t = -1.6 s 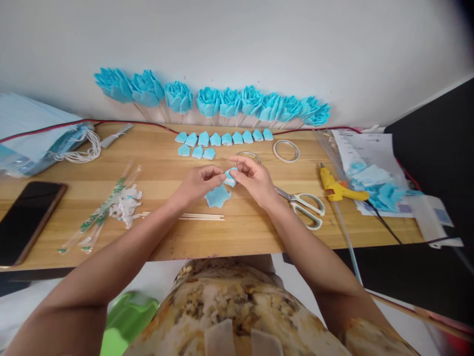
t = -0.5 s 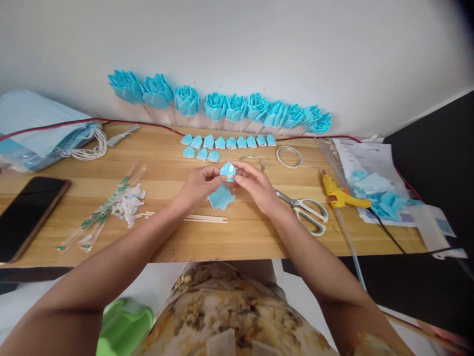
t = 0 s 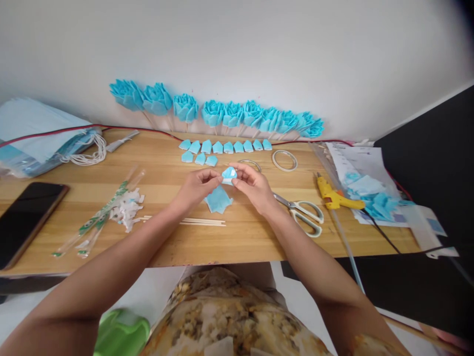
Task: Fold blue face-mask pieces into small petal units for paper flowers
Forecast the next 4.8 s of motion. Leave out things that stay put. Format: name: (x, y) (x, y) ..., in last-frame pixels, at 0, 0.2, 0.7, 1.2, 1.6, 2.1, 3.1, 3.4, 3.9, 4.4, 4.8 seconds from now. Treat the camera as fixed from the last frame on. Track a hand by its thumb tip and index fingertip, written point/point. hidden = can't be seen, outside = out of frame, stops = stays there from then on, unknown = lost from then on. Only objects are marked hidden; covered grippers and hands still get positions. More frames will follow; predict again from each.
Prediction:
folded blue petal: (229, 175) (229, 175) (185, 143) (173, 156) stops
white mask-fabric square: hidden hidden hidden hidden hidden hidden hidden hidden (229, 175) (226, 179) (207, 172)
left hand: (226, 178)/(220, 183) (225, 179)/(219, 184) (179, 147)/(178, 153) (165, 156)/(165, 161) (165, 156)/(166, 156) (184, 157)/(186, 161) (222, 178)/(218, 187) (224, 199)/(229, 200) (220, 199)/(223, 203) (221, 175)/(218, 176) (202, 159)/(198, 163)
right hand: (231, 180)/(228, 165) (231, 181)/(227, 165) (236, 173)/(232, 166) (237, 174)/(232, 168) (237, 174)/(232, 168) (229, 186)/(220, 183) (222, 194)/(221, 199) (224, 190)/(226, 197) (243, 167)/(242, 174) (238, 172)/(233, 176) (225, 185)/(220, 180)

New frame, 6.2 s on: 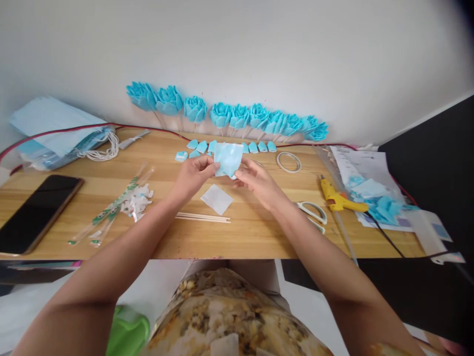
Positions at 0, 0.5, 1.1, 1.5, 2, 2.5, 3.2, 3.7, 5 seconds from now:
blue mask square with white backing: (227, 159) (225, 153) (241, 162) (248, 160) (240, 164) (240, 170) (235, 176) (233, 179) (236, 179)
left hand: (222, 166)/(212, 173) (217, 157)/(216, 162) (232, 174)/(229, 174) (222, 160)/(220, 173) (240, 188)/(237, 186) (232, 174)/(226, 178) (225, 166)/(227, 162) (228, 173)/(230, 175) (229, 178)/(225, 181)
right hand: (234, 172)/(230, 158) (238, 171)/(236, 155) (244, 166)/(239, 154) (246, 164)/(245, 157) (238, 167)/(238, 163) (250, 164)/(249, 147) (234, 176)/(233, 180) (232, 177)/(229, 177) (237, 173)/(236, 177)

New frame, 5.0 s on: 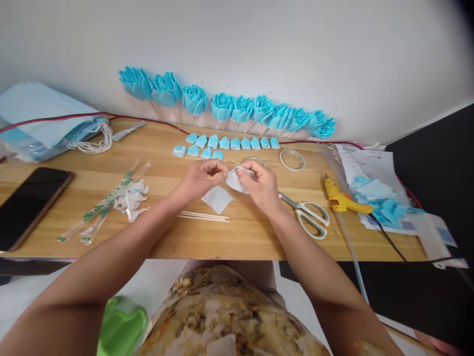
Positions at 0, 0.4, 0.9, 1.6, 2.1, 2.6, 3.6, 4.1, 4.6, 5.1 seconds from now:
blue mask square with white backing: (237, 179) (238, 180) (238, 177) (242, 177) (238, 180) (240, 173) (233, 168) (232, 168) (227, 169) (216, 169)
left hand: (229, 176)/(224, 178) (229, 176)/(223, 177) (226, 166)/(221, 175) (232, 175)/(223, 184) (232, 176)/(223, 185) (231, 163)/(229, 174) (227, 168)/(228, 167) (226, 164)/(221, 172) (232, 169)/(230, 167) (226, 163)/(221, 165)
right hand: (237, 171)/(236, 174) (237, 170)/(235, 174) (240, 166)/(237, 169) (247, 162)/(244, 171) (240, 168)/(239, 170) (248, 160)/(246, 166) (240, 167)/(241, 167) (240, 166)/(240, 170) (232, 172)/(233, 175) (310, 214)/(304, 205)

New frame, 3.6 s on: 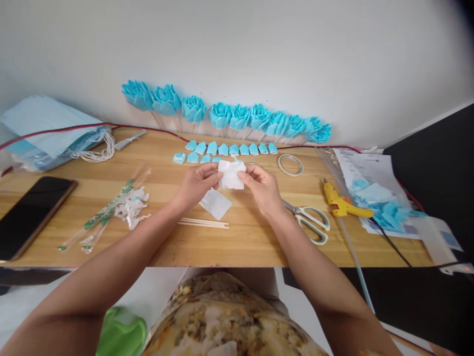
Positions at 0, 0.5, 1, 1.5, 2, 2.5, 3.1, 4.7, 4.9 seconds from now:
blue mask square with white backing: (231, 174) (230, 175) (226, 176) (214, 176) (216, 180) (218, 180) (222, 183) (221, 188) (224, 188)
white-handled scissors: (307, 221) (307, 221) (307, 221) (303, 218) (311, 211) (299, 198) (257, 200) (254, 201) (263, 202)
left hand: (225, 174)/(226, 173) (224, 170)/(219, 178) (230, 175)/(228, 173) (225, 170)/(220, 172) (226, 175)/(220, 178) (229, 176)/(223, 179) (235, 184)/(229, 185) (234, 188)/(230, 187) (232, 187)/(227, 187)
right hand: (238, 173)/(239, 173) (238, 173)/(239, 176) (230, 179)/(231, 181) (310, 219)/(304, 210) (295, 220)/(298, 199) (302, 199)/(271, 188) (248, 209)/(245, 185) (244, 203)/(244, 196) unknown

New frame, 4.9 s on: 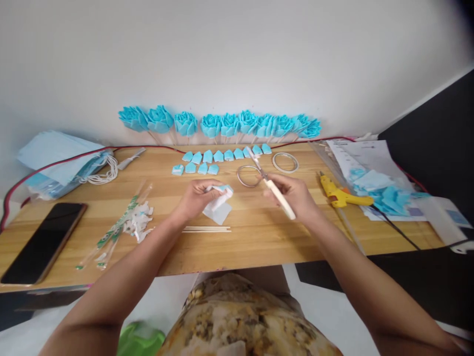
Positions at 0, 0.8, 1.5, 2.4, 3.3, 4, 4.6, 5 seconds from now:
blue mask square with white backing: (220, 195) (243, 192) (236, 188) (237, 210) (234, 210) (235, 207) (228, 212) (228, 212)
white-handled scissors: (258, 204) (294, 206) (294, 216) (276, 221) (267, 225) (255, 219) stops
left hand: (227, 193)/(224, 193) (241, 190)/(243, 187) (237, 175)/(242, 182) (256, 212)/(251, 205) (237, 220)/(237, 222) (232, 214)/(232, 216) (232, 214)/(230, 218) (226, 218)/(230, 217)

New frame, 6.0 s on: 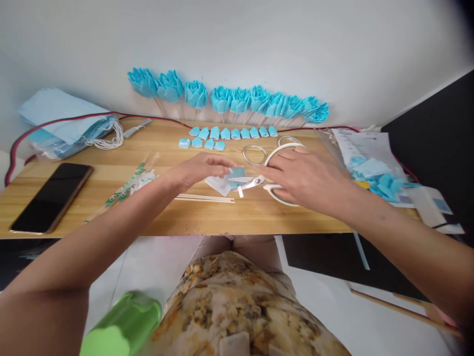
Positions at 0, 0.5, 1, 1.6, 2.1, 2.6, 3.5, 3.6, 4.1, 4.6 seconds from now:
white-handled scissors: (264, 181) (277, 186) (284, 189) (281, 189) (272, 188) (273, 193) (272, 197) (273, 195) (268, 195) (266, 194)
left hand: (231, 173)/(234, 172) (161, 156)/(161, 164) (143, 168)/(143, 169) (143, 175)/(141, 175) (160, 166)/(166, 165) (234, 189)/(237, 193) (238, 197)/(231, 199) (241, 195)/(231, 198) (242, 195)/(232, 198) (230, 193)/(228, 195)
right hand: (272, 181)/(264, 176) (285, 189)/(276, 180) (292, 191)/(280, 182) (288, 189)/(276, 181) (282, 191)/(268, 181) (281, 194)/(266, 182) (280, 196)/(268, 191) (280, 196)/(267, 190) (276, 195)/(266, 190) (275, 193)/(267, 190)

